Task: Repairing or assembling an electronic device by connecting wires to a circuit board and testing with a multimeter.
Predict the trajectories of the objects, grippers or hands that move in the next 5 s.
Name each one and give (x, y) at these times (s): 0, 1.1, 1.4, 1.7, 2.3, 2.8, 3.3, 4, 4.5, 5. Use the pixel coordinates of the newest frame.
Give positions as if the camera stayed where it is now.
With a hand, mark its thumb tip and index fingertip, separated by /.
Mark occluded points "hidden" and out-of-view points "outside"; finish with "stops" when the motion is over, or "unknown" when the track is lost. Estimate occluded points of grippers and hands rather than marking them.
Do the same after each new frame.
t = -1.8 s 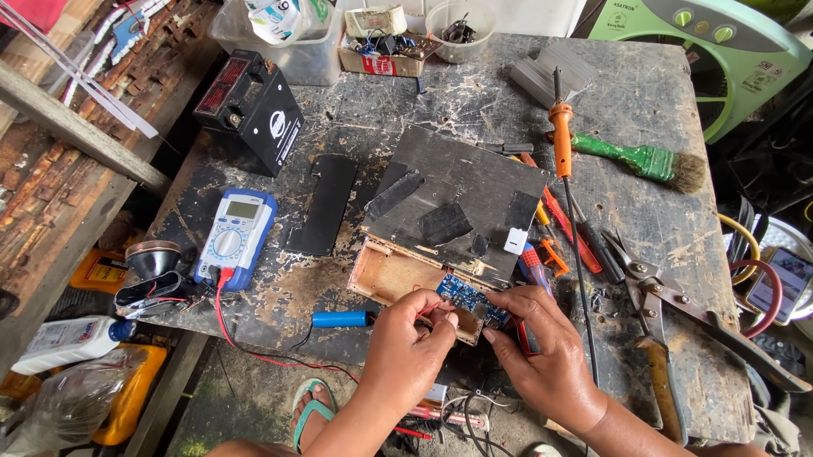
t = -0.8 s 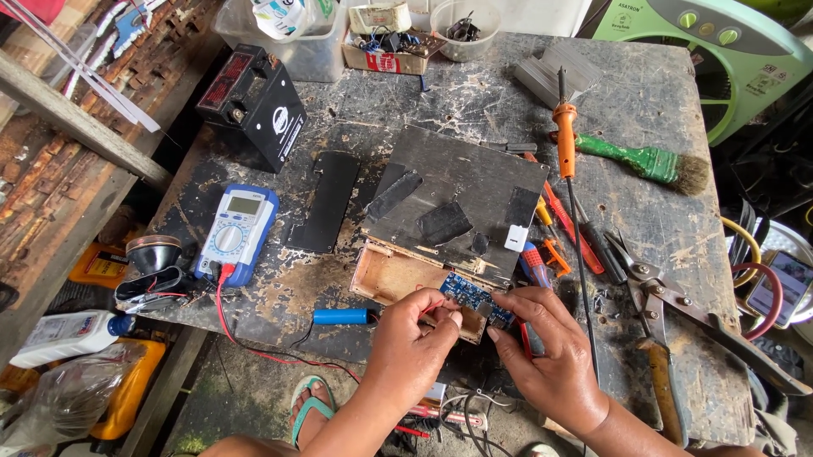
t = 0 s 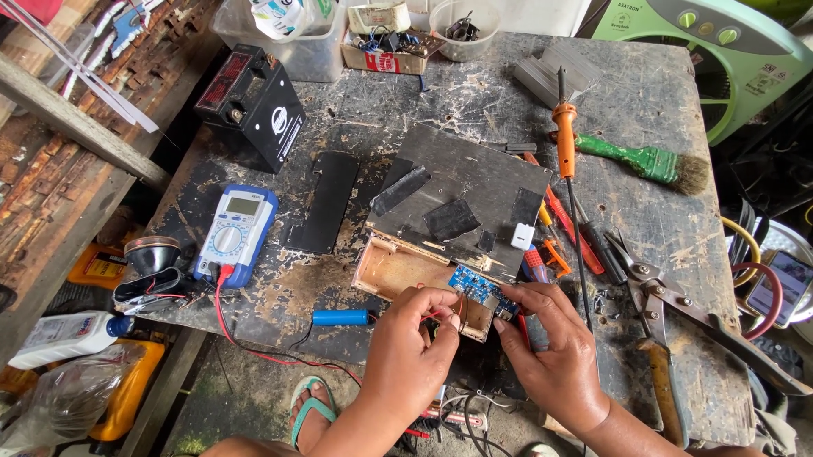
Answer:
thin red wire: (438, 316) (433, 315) (431, 314) (429, 316) (425, 316) (415, 321) (403, 331) hidden hidden (435, 312)
left hand: (455, 322)/(459, 302) (449, 315)/(445, 318) (451, 316)/(448, 318) (452, 319)/(450, 320) (452, 320)/(448, 314) (437, 327)/(436, 314) (423, 334)/(421, 327) (457, 301)/(442, 279) (456, 303)/(448, 279) (452, 304)/(439, 303)

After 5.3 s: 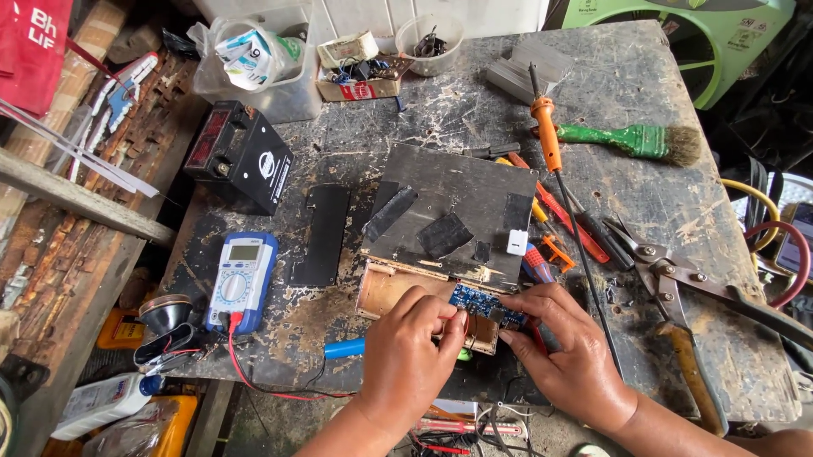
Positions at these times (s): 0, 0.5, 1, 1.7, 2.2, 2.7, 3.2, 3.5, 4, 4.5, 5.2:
thin red wire: (440, 331) (443, 322) (419, 332) (427, 325) (425, 323) (425, 317) (440, 289) (438, 292) (436, 292) (397, 299) (401, 393)
left hand: (460, 315)/(451, 323) (457, 312)/(450, 319) (438, 321)/(435, 325) (441, 326)/(438, 292) (441, 324)/(438, 291) (442, 322)/(439, 290) (466, 302)/(452, 289) (464, 299)/(453, 293) (465, 300)/(454, 290) (424, 294)/(423, 296) (383, 329)/(400, 326)
right hand: (505, 331)/(503, 299) (501, 332)/(501, 300) (496, 335)/(499, 303) (494, 336)/(501, 300) (491, 337)/(498, 298) (493, 336)/(496, 299) (496, 334)/(492, 299) (495, 335)/(491, 298) (496, 334)/(493, 300) (494, 342)/(496, 300) (514, 338)/(517, 309)

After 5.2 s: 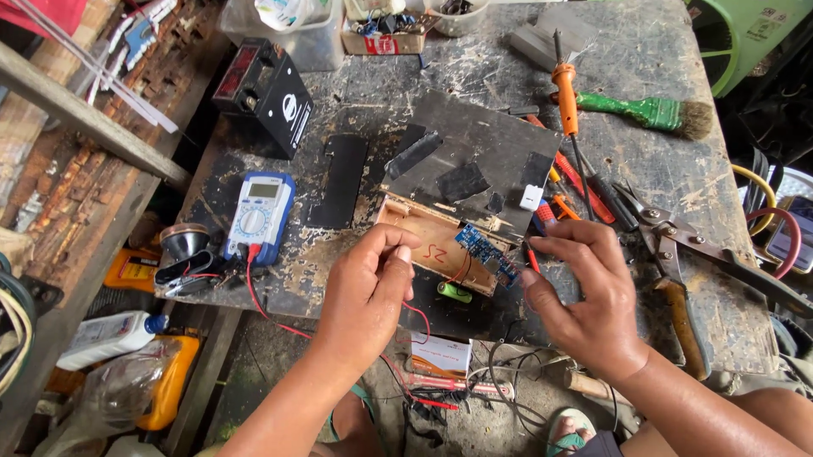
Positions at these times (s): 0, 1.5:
thin red wire: (418, 314) (358, 352)
left hand: (405, 255)/(421, 254) (254, 212)/(262, 202)
right hand: (526, 272)/(533, 244) (519, 351)/(503, 332)

